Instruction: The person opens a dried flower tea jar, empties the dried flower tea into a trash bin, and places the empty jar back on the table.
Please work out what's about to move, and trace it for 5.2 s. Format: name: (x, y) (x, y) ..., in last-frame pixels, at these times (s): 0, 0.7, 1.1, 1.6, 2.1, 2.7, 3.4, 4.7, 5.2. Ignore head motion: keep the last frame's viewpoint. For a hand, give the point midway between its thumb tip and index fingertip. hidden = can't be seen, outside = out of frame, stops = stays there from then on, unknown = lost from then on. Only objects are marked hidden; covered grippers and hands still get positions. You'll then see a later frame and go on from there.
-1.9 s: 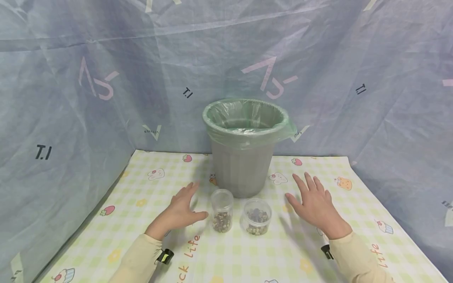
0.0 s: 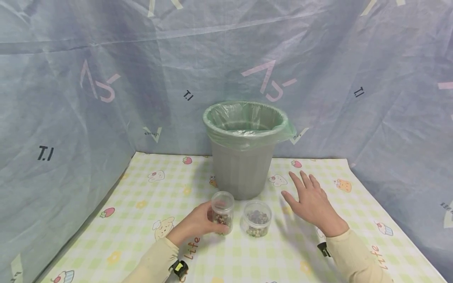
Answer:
tall clear plastic jar of dried flower tea: (222, 215) (222, 209) (222, 198) (224, 189) (223, 178) (227, 175) (237, 171) (238, 177) (238, 178)
clear plastic screw lid: (222, 200) (225, 197) (225, 189) (228, 180) (232, 171) (239, 170) (251, 166) (259, 172) (258, 174)
left hand: (229, 217) (227, 213) (226, 204) (227, 195) (226, 184) (229, 181) (236, 176) (239, 181) (238, 183)
right hand: (288, 183) (288, 179) (286, 172) (282, 165) (280, 159) (277, 156) (270, 155) (255, 167) (254, 169)

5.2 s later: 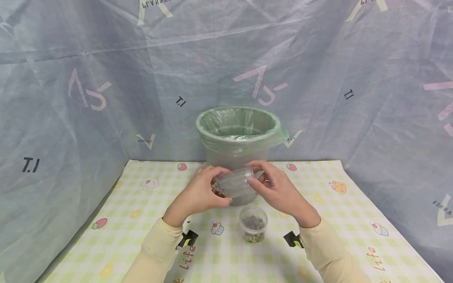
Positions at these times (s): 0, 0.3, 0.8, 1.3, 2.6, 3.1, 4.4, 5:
clear plastic screw lid: (252, 178) (252, 179) (252, 179) (254, 180) (251, 182) (251, 184) stops
left hand: (232, 188) (231, 190) (230, 191) (230, 190) (227, 196) (226, 198) stops
right hand: (247, 173) (247, 173) (248, 172) (249, 172) (245, 178) (245, 181) (245, 189) (244, 190)

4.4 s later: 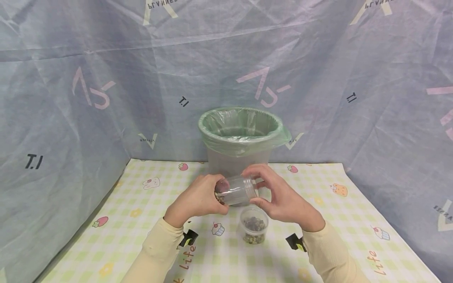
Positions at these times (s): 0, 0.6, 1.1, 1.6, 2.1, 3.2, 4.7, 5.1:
right hand: (247, 189) (247, 191) (247, 188) (249, 177) (249, 176) (249, 180) (246, 184) (246, 186)

